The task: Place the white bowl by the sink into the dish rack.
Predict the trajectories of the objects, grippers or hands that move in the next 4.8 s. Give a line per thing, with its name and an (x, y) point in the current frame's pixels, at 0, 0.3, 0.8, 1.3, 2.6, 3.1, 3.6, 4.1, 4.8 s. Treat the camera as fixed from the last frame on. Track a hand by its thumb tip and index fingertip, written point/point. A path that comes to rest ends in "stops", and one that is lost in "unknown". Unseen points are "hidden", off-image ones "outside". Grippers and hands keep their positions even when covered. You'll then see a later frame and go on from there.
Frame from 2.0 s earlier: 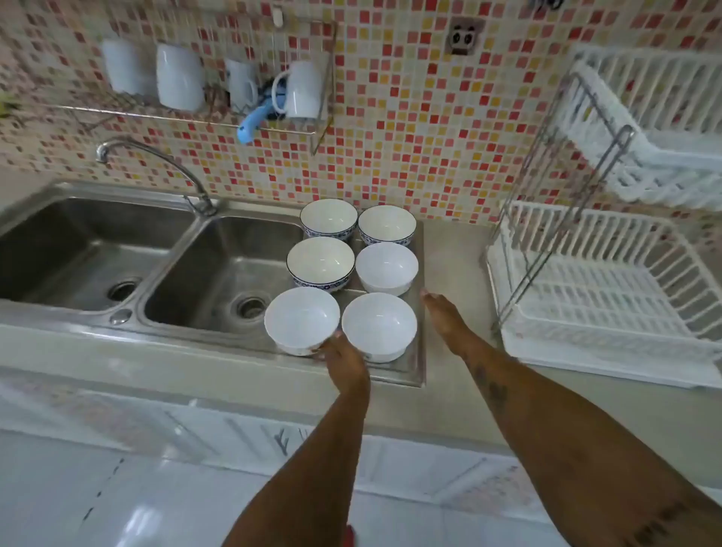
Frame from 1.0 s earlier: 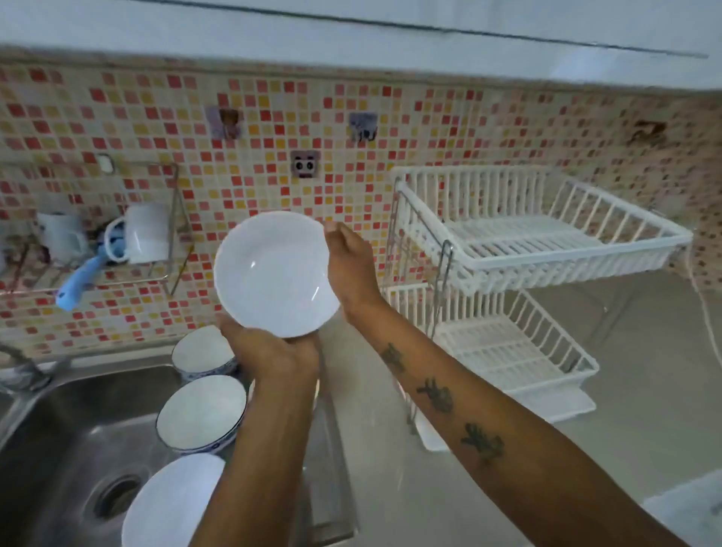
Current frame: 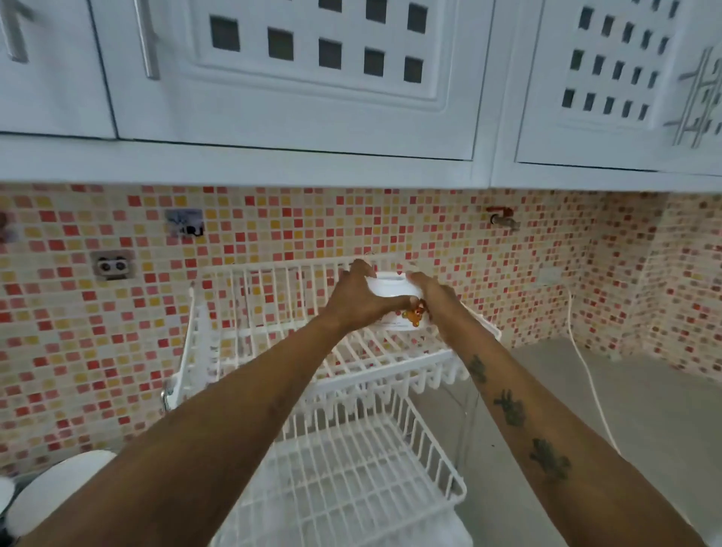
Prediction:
white bowl with colorful print: (396, 300) (403, 323) (396, 323) hidden hidden hidden (390, 344) stops
white bowl with cartoon print: outside outside outside outside outside outside (180, 257) (376, 279) (409, 309)
left hand: (416, 299)/(378, 277) (418, 336)/(384, 302) (410, 335)/(378, 288) outside outside outside (171, 233)/(225, 242) (369, 259)/(349, 256) (413, 331)/(393, 285)
right hand: (407, 273)/(404, 291) (415, 303)/(411, 309) (414, 290)/(421, 292) (55, 271)/(47, 276) outside outside (279, 211)/(253, 213) (436, 225)/(403, 250) (423, 282)/(423, 274)

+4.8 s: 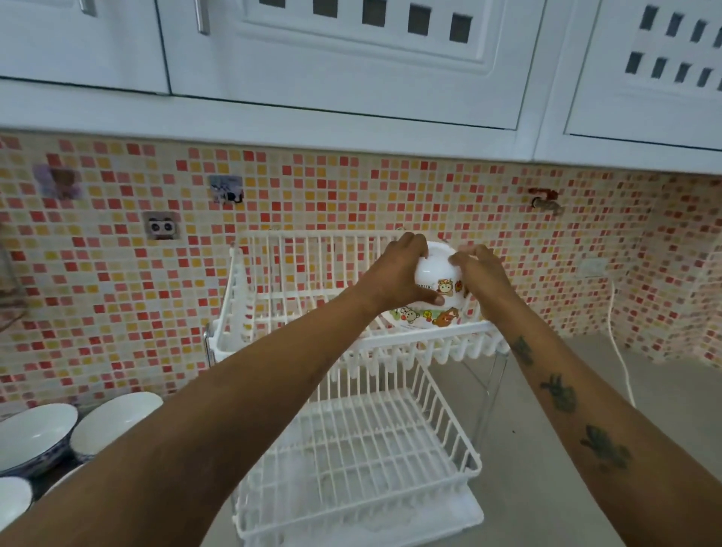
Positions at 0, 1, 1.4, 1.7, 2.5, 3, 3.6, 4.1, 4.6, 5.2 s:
white bowl with cartoon print: (437, 280) (415, 299) stops
white bowl with bear print: (89, 504) (89, 504) (89, 504) (89, 504) (89, 500) (39, 418) (168, 214) (414, 226) (435, 259) (426, 276)
left hand: (439, 304)/(423, 258) (150, 196)/(165, 222) outside outside (57, 539)/(67, 535) outside/(19, 421) unknown
right hand: (454, 256)/(455, 249) (219, 192)/(194, 180) outside (86, 428)/(115, 418) (131, 488)/(128, 476) (98, 402)/(107, 381) (253, 204)/(229, 165) (481, 193)/(439, 219) (446, 234)/(452, 247) (441, 254)/(458, 251)

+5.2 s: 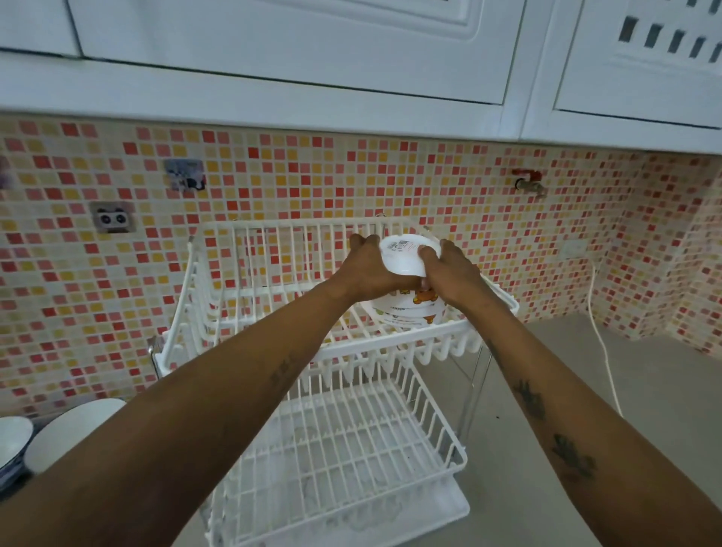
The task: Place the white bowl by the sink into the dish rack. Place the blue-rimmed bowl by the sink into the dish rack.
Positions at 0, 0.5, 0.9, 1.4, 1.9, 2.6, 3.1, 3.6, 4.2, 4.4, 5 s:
blue-rimmed patterned bowl: outside outside outside outside outside outside (75, 258) (262, 236) (286, 293) (295, 298) (289, 306)
left hand: (429, 282)/(397, 248) (348, 219)/(315, 206) outside outside outside outside outside/(71, 217) (202, 178)/(253, 233) (301, 313)/(241, 254) (311, 330)/(262, 268) (300, 317)/(239, 238)
right hand: (423, 244)/(441, 240) (388, 216)/(403, 220) outside outside outside outside (168, 239)/(86, 152) (331, 183)/(305, 193) (292, 254)/(305, 271) (304, 268)/(315, 272) (294, 247)/(297, 245)

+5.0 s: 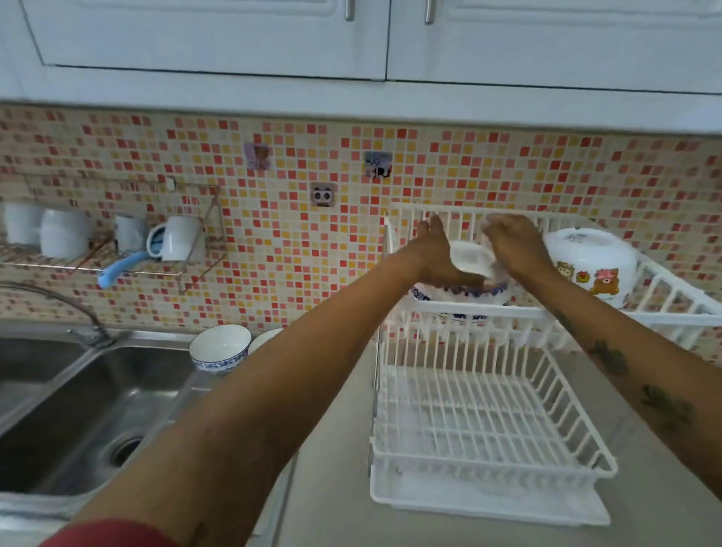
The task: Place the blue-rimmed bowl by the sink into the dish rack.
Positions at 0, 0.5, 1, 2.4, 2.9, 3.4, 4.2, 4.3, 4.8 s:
blue-rimmed patterned bowl: (465, 276) (459, 292) stops
blue-rimmed floral bowl: (265, 339) (265, 339) (265, 339) (275, 318) (251, 235) (437, 207) (475, 259) (471, 259) (468, 268)
left hand: (486, 283)/(436, 214) (269, 229)/(245, 236) (221, 333)/(229, 357) (243, 318)/(259, 322) unknown
right hand: (483, 226)/(480, 226) (280, 210)/(278, 210) (269, 315)/(279, 326) (297, 329)/(308, 311) (318, 236)/(306, 189) (547, 105)/(478, 160) (489, 231)/(483, 237) (487, 234)/(481, 242) (485, 241)/(476, 246)

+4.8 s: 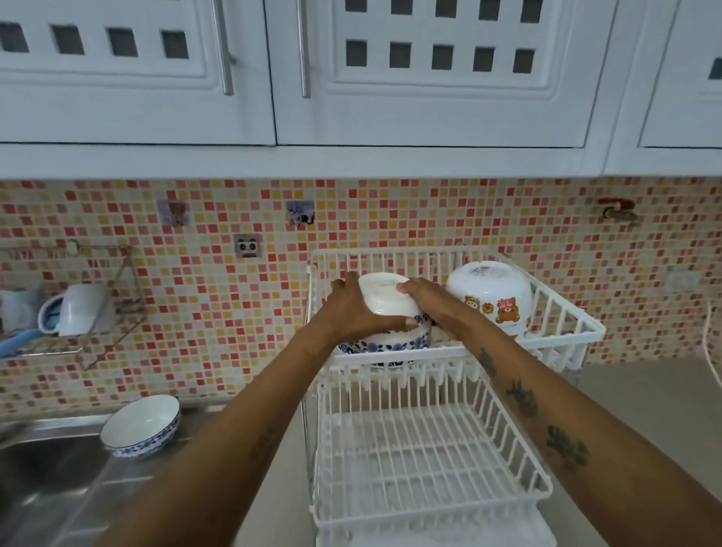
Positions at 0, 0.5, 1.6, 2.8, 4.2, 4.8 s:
blue-rimmed floral bowl: (141, 425) (141, 425) (142, 423) (162, 343) (389, 290) (386, 297)
left hand: (413, 324)/(364, 279) (258, 265)/(257, 256) (111, 424)/(113, 428) (134, 326)/(193, 325) (415, 314)/(372, 253) (407, 316)/(354, 256)
right hand: (397, 284)/(392, 288) (268, 250)/(268, 229) (155, 415)/(175, 410) (205, 318)/(186, 282) (398, 264)/(402, 270) (402, 269)/(417, 283)

